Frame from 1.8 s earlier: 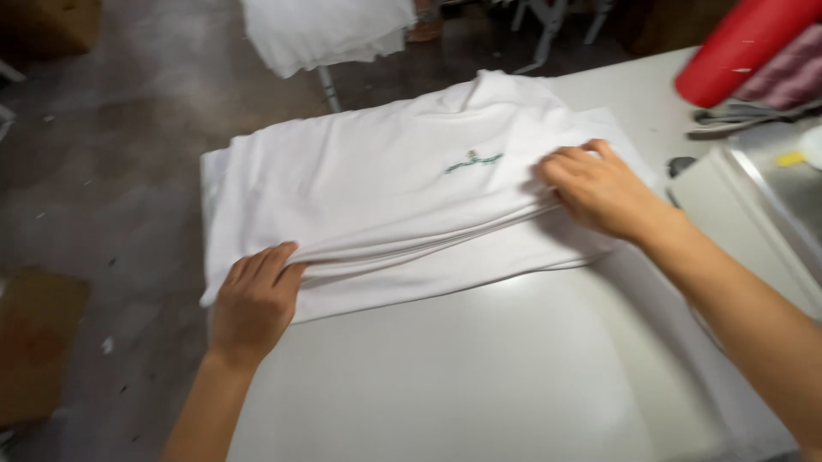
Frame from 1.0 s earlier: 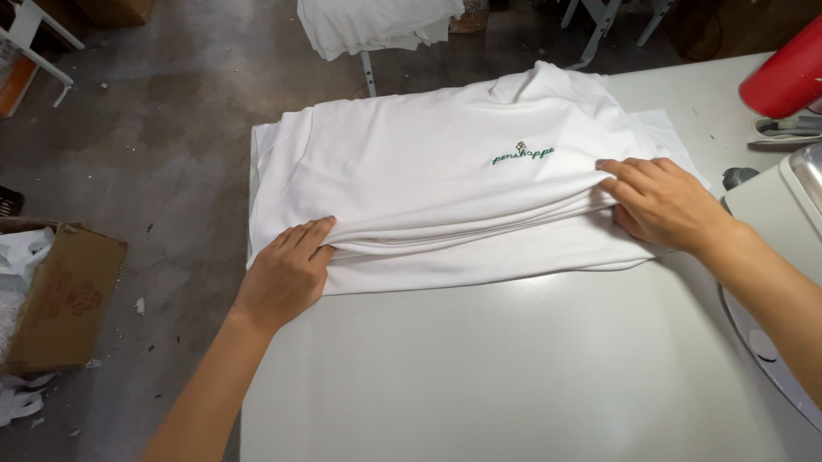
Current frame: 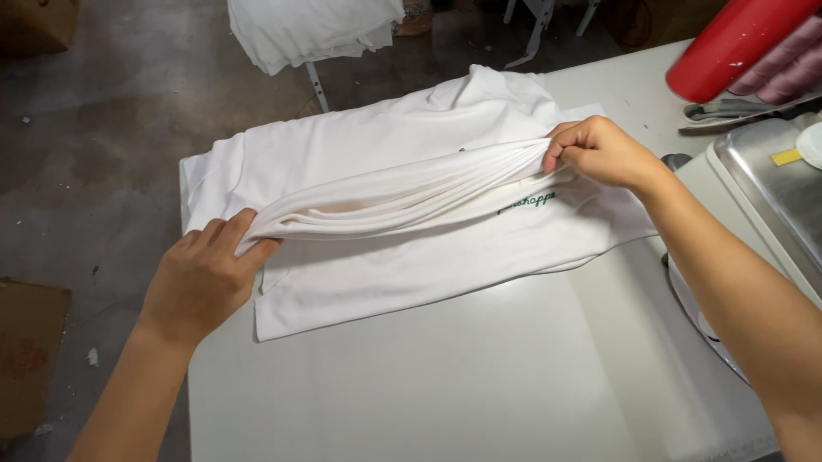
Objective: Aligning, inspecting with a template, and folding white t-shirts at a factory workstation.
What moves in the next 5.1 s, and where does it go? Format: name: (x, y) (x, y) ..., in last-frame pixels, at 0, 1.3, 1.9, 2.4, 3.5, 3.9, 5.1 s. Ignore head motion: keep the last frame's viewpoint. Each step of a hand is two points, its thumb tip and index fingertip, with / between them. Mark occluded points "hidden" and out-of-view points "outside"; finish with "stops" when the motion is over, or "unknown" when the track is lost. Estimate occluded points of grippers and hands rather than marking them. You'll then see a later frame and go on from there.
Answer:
stack of white t-shirts: (392, 173) (404, 176) (388, 124) (398, 140) (389, 137) (397, 133) (442, 194)
left hand: (243, 241)/(268, 246) (221, 227)/(266, 227) (179, 147)/(225, 130) (194, 171)/(237, 155) (189, 147)/(230, 139) (180, 180)/(205, 177) (259, 268)/(260, 266)
right hand: (564, 152)/(545, 174) (545, 205)/(585, 192) (555, 160)/(561, 132) (573, 159)/(576, 152) (547, 175)/(574, 174) (596, 77)/(590, 62) (595, 256)/(614, 241)

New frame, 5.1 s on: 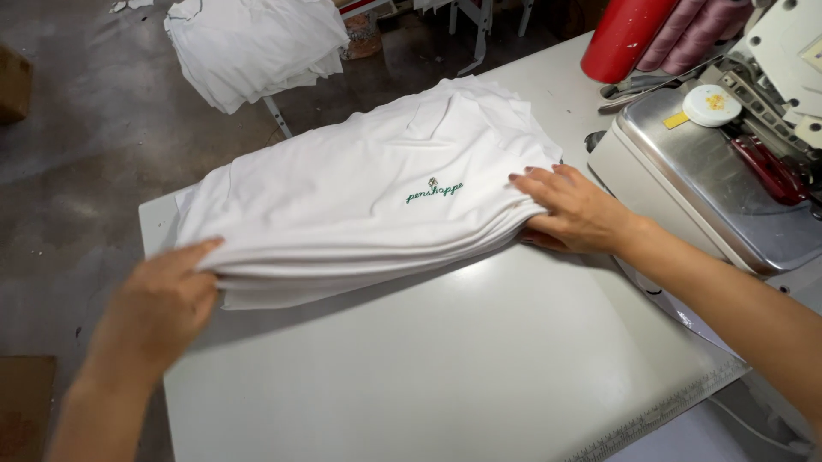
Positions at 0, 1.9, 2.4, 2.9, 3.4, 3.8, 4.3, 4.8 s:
stack of white t-shirts: (372, 199) hidden hidden (347, 109) (363, 236) (343, 249) (339, 235) (338, 227)

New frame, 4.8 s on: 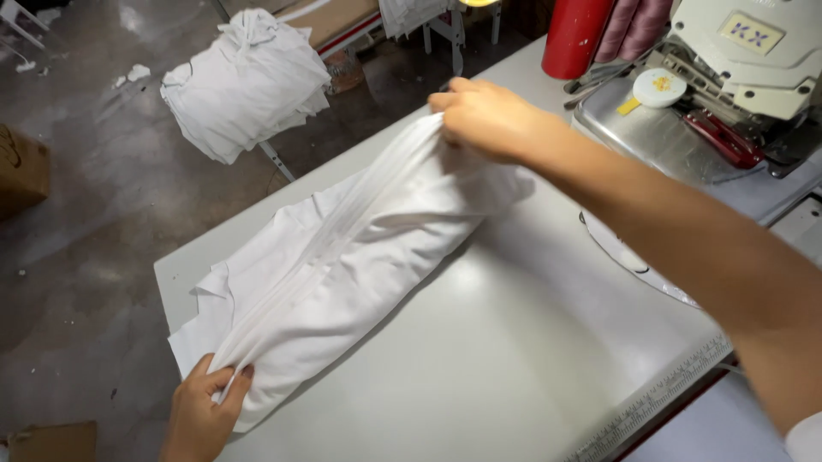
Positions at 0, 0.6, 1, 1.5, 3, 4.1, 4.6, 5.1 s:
stack of white t-shirts: (340, 263) (326, 267) (329, 263) (327, 260) (301, 252) (374, 252) (361, 256) (344, 235)
left hand: (249, 371)/(222, 410) (254, 372)/(223, 405) (255, 369)/(226, 405) (259, 367)/(243, 406) outside (342, 273)/(315, 245) (358, 361)/(314, 302) (315, 335)/(295, 286)
right hand: (464, 144)/(467, 142) (448, 146)/(450, 158) (473, 192)/(478, 198) (476, 195)/(488, 203) (637, 89)/(653, 118) (447, 240)/(431, 214) (449, 276)/(430, 219) (432, 254)/(412, 211)

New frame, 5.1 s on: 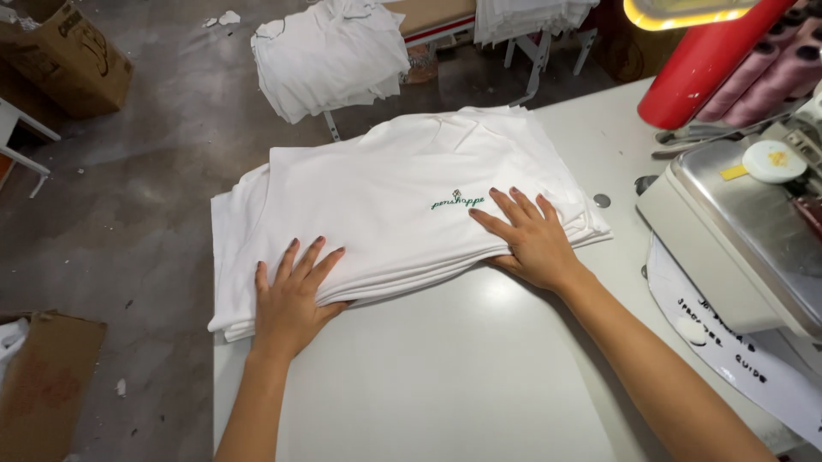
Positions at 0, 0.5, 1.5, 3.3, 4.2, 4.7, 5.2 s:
stack of white t-shirts: (398, 218) (391, 205) (386, 206) (397, 221) stops
small batch of white t-shirts with green logo: hidden hidden (382, 194) (455, 397) (448, 380) (433, 379) (438, 388)
left hand: (349, 304)/(343, 252) (347, 284)/(343, 241) (373, 259)/(372, 250) (404, 418)/(397, 369) (320, 446)/(282, 396) unknown
right hand: (480, 261)/(473, 214) (479, 229)/(469, 200) (437, 263)/(432, 222) (583, 363)/(554, 328) (656, 412)/(641, 353) (692, 440)/(694, 416) (693, 444)/(699, 433)

